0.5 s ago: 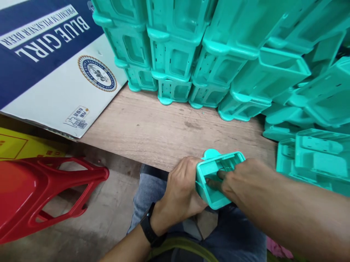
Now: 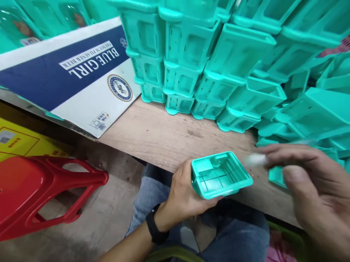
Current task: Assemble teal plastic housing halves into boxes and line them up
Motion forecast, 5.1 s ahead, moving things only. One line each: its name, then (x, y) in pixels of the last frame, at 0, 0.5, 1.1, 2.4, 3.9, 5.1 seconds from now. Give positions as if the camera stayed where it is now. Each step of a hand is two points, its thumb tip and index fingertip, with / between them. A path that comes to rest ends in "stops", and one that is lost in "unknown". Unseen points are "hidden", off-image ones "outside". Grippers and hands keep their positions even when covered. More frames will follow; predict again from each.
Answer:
teal plastic box: (220, 175) (243, 199) (231, 180) (226, 174) (226, 173) (244, 203)
left hand: (221, 197)/(205, 170) (226, 208)/(221, 184) (225, 201)/(218, 164) (231, 199)/(229, 160) (231, 197)/(219, 170) (238, 230)/(220, 178)
right hand: (258, 172)/(249, 162) (266, 182)/(224, 166) (272, 186)/(240, 156) (259, 153)/(220, 155) (256, 176)/(236, 163) (309, 176)/(252, 170)

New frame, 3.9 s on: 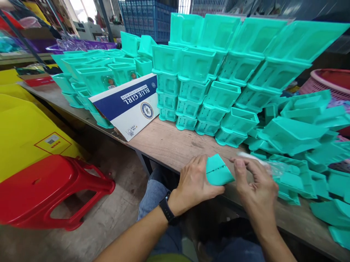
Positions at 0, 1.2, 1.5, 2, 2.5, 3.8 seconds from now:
teal plastic box: (219, 171) (231, 190) (235, 182) (235, 183) (225, 184) (163, 130)
left hand: (222, 187)/(213, 166) (227, 212)/(212, 168) (234, 204)/(219, 171) (239, 209)/(228, 163) (232, 201)/(229, 170) unknown
right hand: (230, 162)/(223, 160) (263, 164)/(235, 166) (270, 168)/(236, 160) (264, 175)/(238, 162) (241, 170)/(221, 168) (290, 187)/(283, 177)

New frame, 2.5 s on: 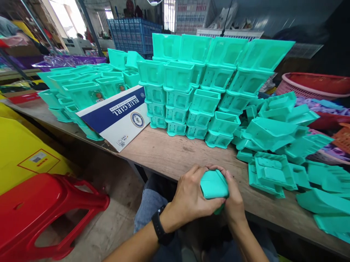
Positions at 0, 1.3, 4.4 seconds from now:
teal plastic box: (214, 186) (153, 138) (153, 138)
teal housing half with tab: (272, 171) (272, 170) (196, 164)
right hand: (226, 170)/(210, 170) (274, 183)/(268, 173) unknown

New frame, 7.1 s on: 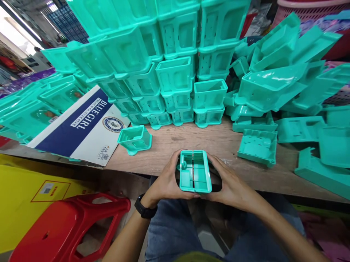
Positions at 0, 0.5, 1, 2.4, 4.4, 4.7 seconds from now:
teal housing half: (202, 172) (203, 172) (203, 173) (201, 181) hidden (199, 184)
left hand: (201, 199)/(187, 150) (204, 199)/(185, 151) (206, 200)/(189, 152) (202, 220)/(188, 160) (197, 214)/(187, 157) (204, 214)/(180, 159)
right hand: (202, 192)/(203, 151) (199, 195)/(203, 149) (200, 193)/(204, 151) (191, 199)/(208, 162) unknown

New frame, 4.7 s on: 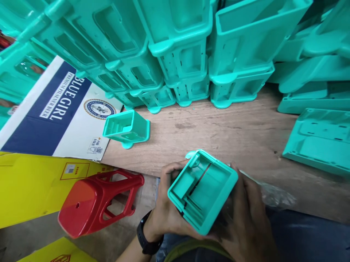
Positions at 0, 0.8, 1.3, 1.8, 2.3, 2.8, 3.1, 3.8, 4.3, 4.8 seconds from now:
teal housing half with tab: (189, 183) (189, 181) (189, 177) (206, 170) (202, 167) (205, 166) (201, 163) (209, 175) (212, 173) (214, 169)
teal housing half: (213, 197) (211, 193) (210, 186) (217, 193) (198, 198) (199, 195) (197, 193) (213, 204) (214, 207) (217, 205)
left hand: (223, 254)/(185, 164) (221, 227)/(187, 168) (217, 210)/(188, 170) (206, 208)/(195, 167) (205, 204)/(195, 168) (205, 201)/(196, 168) (208, 201)/(196, 171) (223, 216)/(207, 171) (207, 202)/(201, 187) (217, 204)/(207, 178)
right hand: (199, 213)/(229, 172) (211, 200)/(234, 166) (214, 199)/(231, 163) (211, 210)/(209, 189) (193, 201)/(191, 190) (196, 202)/(188, 202) (189, 205)/(188, 195) (205, 189)/(207, 157) (185, 212)/(196, 186) (191, 212)/(200, 192)

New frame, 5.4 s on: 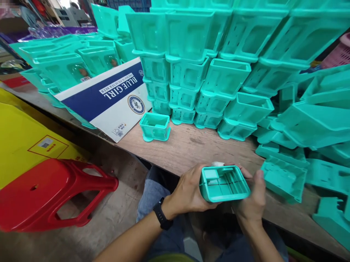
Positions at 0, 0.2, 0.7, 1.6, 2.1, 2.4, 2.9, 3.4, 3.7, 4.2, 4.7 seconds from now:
teal housing half with tab: (222, 175) (223, 176) (221, 179) (226, 182) (219, 185) (233, 189) (239, 203) (229, 194) (229, 195) (248, 198) (219, 187)
teal housing half: (226, 191) (227, 192) (234, 192) (240, 198) (231, 203) (243, 213) (244, 186) (240, 191) (241, 194) (252, 218) (221, 209)
left hand: (222, 204)/(217, 169) (218, 201)/(215, 171) (236, 214)/(212, 171) (230, 205)/(220, 175) (240, 225)/(209, 180) (240, 224)/(217, 166) (237, 218)/(236, 184) (235, 213)/(235, 184) (232, 217)/(234, 175) (226, 228)/(226, 184) (224, 212)/(221, 177)
right hand: (261, 169)/(228, 167) (257, 168)/(229, 168) (260, 160)/(221, 162) (260, 163)/(227, 165) (271, 173)/(230, 162) (282, 182)/(241, 163) (277, 195)/(235, 164) (254, 183)/(222, 172) (256, 184)/(230, 168) (298, 195)/(262, 171) (234, 187)/(218, 170)

